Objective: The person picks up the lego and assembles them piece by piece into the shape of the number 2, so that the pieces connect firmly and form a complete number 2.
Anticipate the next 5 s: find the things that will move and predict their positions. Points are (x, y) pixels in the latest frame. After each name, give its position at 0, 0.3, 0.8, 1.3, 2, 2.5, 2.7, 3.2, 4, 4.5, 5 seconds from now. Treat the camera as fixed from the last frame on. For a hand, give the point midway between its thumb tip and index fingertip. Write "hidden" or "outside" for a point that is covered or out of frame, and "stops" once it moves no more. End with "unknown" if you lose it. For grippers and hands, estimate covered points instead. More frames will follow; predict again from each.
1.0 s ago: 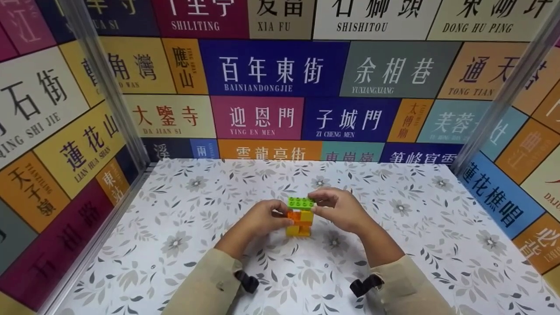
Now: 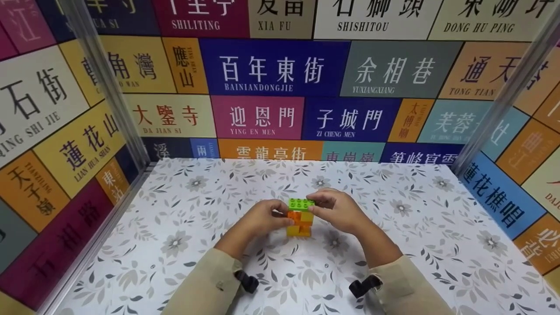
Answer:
green, yellow and orange lego assembly: (300, 218) (300, 218) (300, 218) (300, 218) (300, 216) (300, 214) (300, 211) stops
left hand: (298, 214) (298, 214) (298, 214) (298, 214) (298, 213) (298, 206) (297, 204) (297, 204) (299, 209) (292, 201) (274, 167)
right hand: (313, 199) (312, 200) (312, 200) (312, 200) (313, 204) (314, 200) (316, 198) (315, 198) (313, 203) (322, 193) (328, 178)

